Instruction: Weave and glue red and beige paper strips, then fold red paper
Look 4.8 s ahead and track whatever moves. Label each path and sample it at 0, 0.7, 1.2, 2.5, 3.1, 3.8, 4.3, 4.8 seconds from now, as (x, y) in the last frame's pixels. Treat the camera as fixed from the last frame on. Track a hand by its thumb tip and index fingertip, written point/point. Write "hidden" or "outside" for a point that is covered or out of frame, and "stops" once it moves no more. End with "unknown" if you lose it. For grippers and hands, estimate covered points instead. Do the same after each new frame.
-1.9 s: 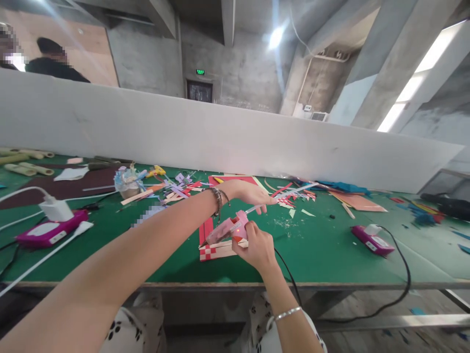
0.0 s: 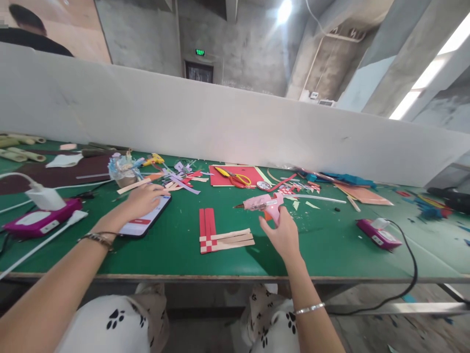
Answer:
pink hot glue gun: (267, 204) (288, 203) (284, 204) (300, 207) (292, 210) (248, 222) stops
left hand: (168, 196)/(171, 198) (222, 237)/(219, 240) (220, 237)/(218, 239) (210, 228)/(207, 237) (204, 222)/(208, 239) (199, 219)/(204, 234) stops
right hand: (262, 217)/(272, 217) (279, 217)/(291, 221) (276, 217)/(288, 222) (290, 218)/(301, 223) (284, 222)/(294, 224) (249, 237)/(256, 230) stops

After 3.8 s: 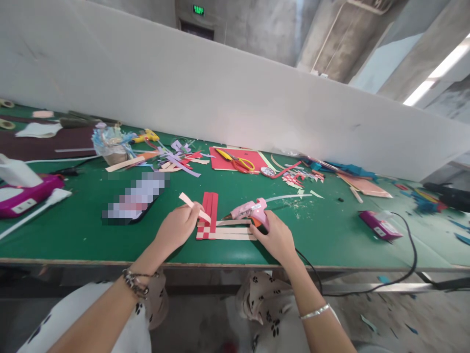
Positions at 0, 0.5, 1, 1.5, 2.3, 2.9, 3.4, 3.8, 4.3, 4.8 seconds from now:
pink hot glue gun: (253, 210) (251, 210) (250, 211) (251, 211) (261, 210) (271, 211) (282, 213) (288, 216) (303, 213) (299, 203)
right hand: (253, 225)/(260, 218) (252, 226)/(259, 221) (253, 227)/(259, 221) (254, 227)/(260, 221) (266, 224)/(270, 219) (279, 225)/(281, 223) (288, 228)/(290, 224) (292, 230)/(294, 225) (300, 224)/(310, 227) (295, 211)/(306, 210)

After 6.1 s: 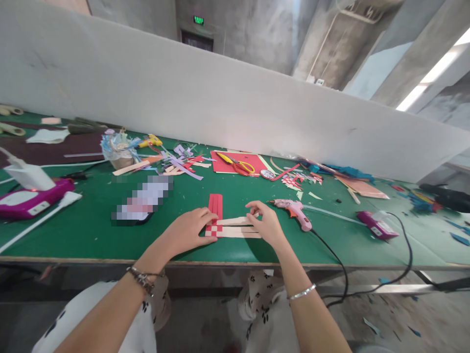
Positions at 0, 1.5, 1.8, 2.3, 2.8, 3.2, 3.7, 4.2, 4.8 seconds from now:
left hand: (215, 237)/(217, 221) (218, 236)/(218, 225) (217, 236)/(218, 226) (218, 236)/(221, 220) (219, 235)/(219, 222) (200, 209)/(201, 202) (182, 194)/(184, 183) (224, 235)/(225, 223) (217, 237)/(220, 228)
right hand: (250, 215)/(246, 209) (259, 221)/(251, 218) (261, 221)/(253, 217) (242, 232)/(239, 219) (234, 239)/(232, 219) (230, 236)/(226, 229) (230, 234)/(226, 222) (228, 236)/(223, 220) (228, 236)/(224, 233)

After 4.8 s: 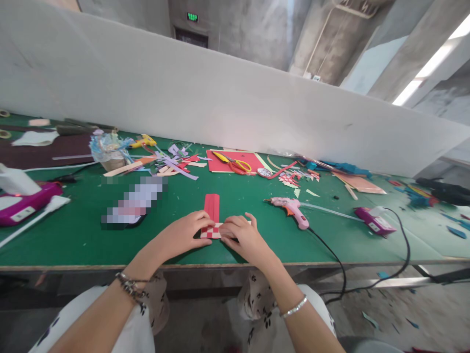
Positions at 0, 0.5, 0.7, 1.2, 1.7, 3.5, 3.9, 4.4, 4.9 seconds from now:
left hand: (212, 239)/(216, 229) (208, 238)/(207, 238) (207, 239)/(206, 239) (207, 235)/(205, 238) (209, 235)/(210, 230) (212, 233)/(214, 222) (213, 225)/(210, 209) (216, 225)/(215, 201) (219, 215)/(212, 227)

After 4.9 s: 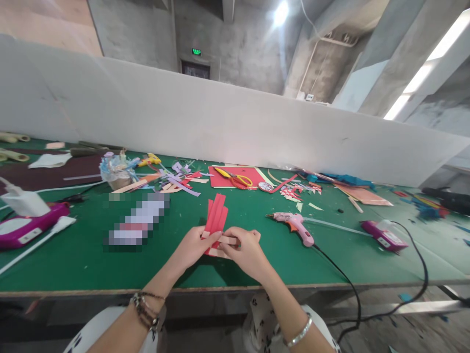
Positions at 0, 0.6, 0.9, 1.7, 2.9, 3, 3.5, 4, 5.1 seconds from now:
woven red and beige paper strips: (220, 233) (207, 227) (205, 225) (206, 229) (214, 233) (216, 234) (208, 227) (205, 249) (209, 255)
left hand: (223, 233)/(216, 246) (207, 224)/(198, 236) (203, 222)/(195, 233) (204, 225)/(196, 233) (215, 231)/(213, 236) (217, 233)/(215, 237) (214, 232)/(216, 234) (214, 251)/(216, 245) (213, 238)/(212, 233)
right hand: (224, 242)/(224, 246) (230, 233)/(230, 242) (234, 231)/(234, 237) (235, 231)/(232, 227) (220, 247)/(221, 255) (218, 247)/(218, 254) (232, 236)/(225, 239) stops

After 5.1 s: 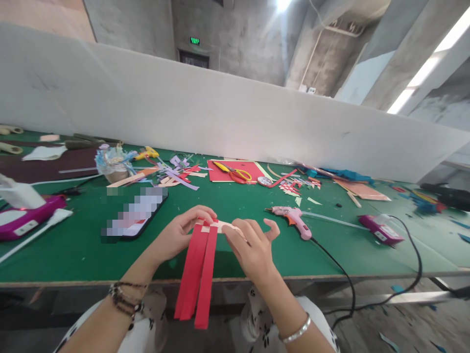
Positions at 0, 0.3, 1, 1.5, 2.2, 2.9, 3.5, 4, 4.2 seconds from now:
woven red and beige paper strips: (206, 247) (214, 233) (218, 230) (214, 235) (211, 238) (212, 240) stops
left hand: (210, 230)/(209, 226) (209, 224)/(206, 227) (212, 221)/(213, 221) (207, 227)/(206, 222) (174, 204)/(179, 195) (213, 240)/(211, 224) (215, 240)/(217, 229) (219, 232)/(213, 232) (214, 227)/(212, 225)
right hand: (233, 230)/(224, 233) (220, 234)/(220, 244) (236, 217)/(230, 228) (243, 215)/(244, 220) (234, 230)/(232, 223) (235, 228)/(232, 226) (239, 225)/(237, 229) (224, 230)/(220, 237) (256, 212)/(250, 223)

